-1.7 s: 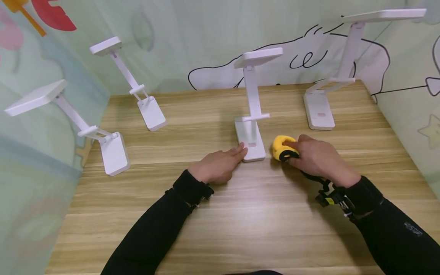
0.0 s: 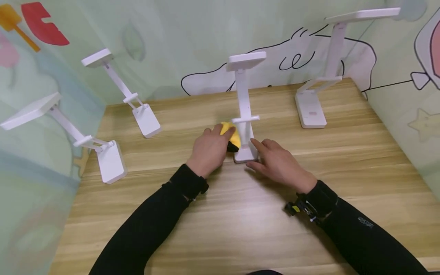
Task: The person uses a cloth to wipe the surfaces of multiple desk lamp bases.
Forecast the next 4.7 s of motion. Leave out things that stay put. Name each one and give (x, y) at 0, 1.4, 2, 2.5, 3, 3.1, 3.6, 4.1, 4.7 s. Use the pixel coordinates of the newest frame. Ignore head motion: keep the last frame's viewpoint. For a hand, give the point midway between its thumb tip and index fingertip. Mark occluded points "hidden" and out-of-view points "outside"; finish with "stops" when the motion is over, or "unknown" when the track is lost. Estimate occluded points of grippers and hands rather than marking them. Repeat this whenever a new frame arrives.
yellow and black cloth: (231, 137) (243, 136) (226, 126) (226, 145) (224, 161) (224, 147) (239, 151) (235, 150) (234, 148)
left hand: (233, 137) (244, 138) (228, 123) (231, 143) (228, 151) (226, 146) (240, 151) (234, 144) (234, 145)

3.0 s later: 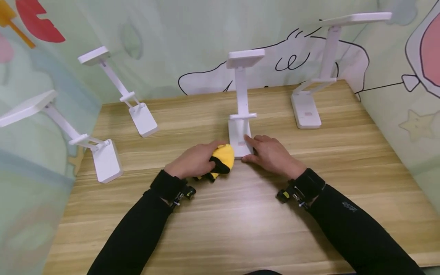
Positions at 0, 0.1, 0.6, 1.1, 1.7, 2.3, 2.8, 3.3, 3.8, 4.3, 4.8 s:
yellow and black cloth: (221, 160) (221, 147) (236, 150) (232, 149) (231, 147) (220, 137) (233, 145) (237, 134) (223, 137) (216, 150) (216, 150)
white folding desk lamp: (243, 112) (242, 112) (242, 112) (242, 112) (242, 112) (242, 112) (242, 112) (242, 112) (242, 112) (239, 113) (250, 104)
left hand: (225, 151) (223, 145) (237, 151) (231, 143) (231, 145) (223, 138) (235, 142) (240, 133) (225, 137) (216, 149) (216, 150)
right hand: (249, 148) (249, 148) (250, 148) (249, 147) (249, 148) (249, 148) (249, 149) (248, 149) (249, 148) (248, 151) (257, 142)

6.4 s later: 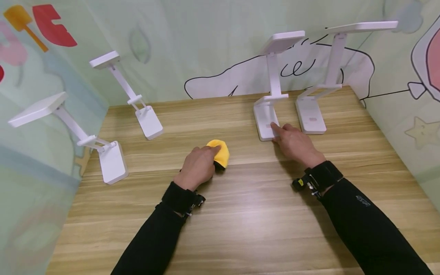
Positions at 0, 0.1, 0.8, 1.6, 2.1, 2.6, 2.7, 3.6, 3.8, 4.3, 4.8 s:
yellow and black cloth: (219, 154) (219, 153) (212, 148) (239, 153) (248, 165) (257, 167) (255, 167) (252, 165) stops
white folding desk lamp: (133, 96) (133, 96) (133, 96) (133, 96) (133, 96) (133, 96) (133, 96) (133, 96) (132, 96) (136, 98) (143, 101)
left hand: (220, 153) (221, 153) (215, 149) (245, 153) (246, 162) (195, 135) (182, 129) (166, 127) (166, 128) (168, 131) (171, 137)
right hand: (277, 131) (278, 131) (282, 132) (242, 152) (248, 153) (258, 157) (257, 158) stops

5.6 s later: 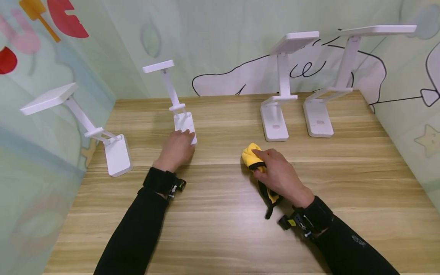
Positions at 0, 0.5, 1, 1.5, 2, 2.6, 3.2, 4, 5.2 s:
yellow and black cloth: (256, 164) (259, 162) (260, 162) (262, 158) (264, 157) (237, 156) (252, 157) (240, 154) (249, 158)
white folding desk lamp: (176, 103) (196, 112) (216, 120) (230, 127) (242, 135) stops
left hand: (198, 140) (214, 151) (230, 162) (242, 172) (246, 177) (238, 179) (242, 177) stops
right hand: (260, 161) (262, 158) (264, 158) (268, 155) (270, 154) (243, 154) (259, 159) (249, 153) (254, 157)

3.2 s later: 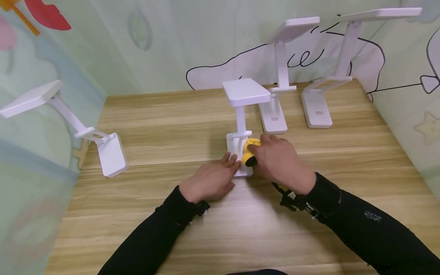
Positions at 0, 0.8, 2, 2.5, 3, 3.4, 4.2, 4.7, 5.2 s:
yellow and black cloth: (251, 152) (239, 149) (247, 153) (245, 148) (263, 147) (249, 131) (255, 154) (252, 148) (253, 147)
left hand: (241, 173) (243, 173) (244, 174) (244, 174) (242, 175) (245, 176) (248, 179) (246, 177) (235, 154)
right hand: (258, 154) (248, 148) (253, 152) (248, 149) (270, 146) (257, 129) (263, 160) (260, 150) (261, 150)

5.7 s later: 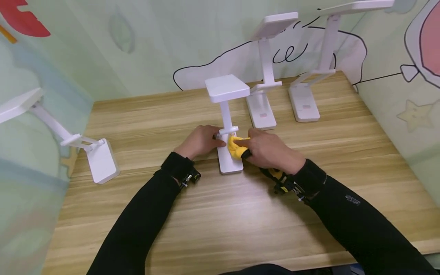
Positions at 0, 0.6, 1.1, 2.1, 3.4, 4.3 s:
yellow and black cloth: (239, 147) (233, 147) (229, 146) (230, 152) (239, 133) (236, 136)
left hand: (230, 139) (228, 136) (227, 135) (227, 135) (224, 132) (223, 131)
right hand: (246, 150) (241, 149) (237, 147) (238, 157) (244, 134) (241, 138)

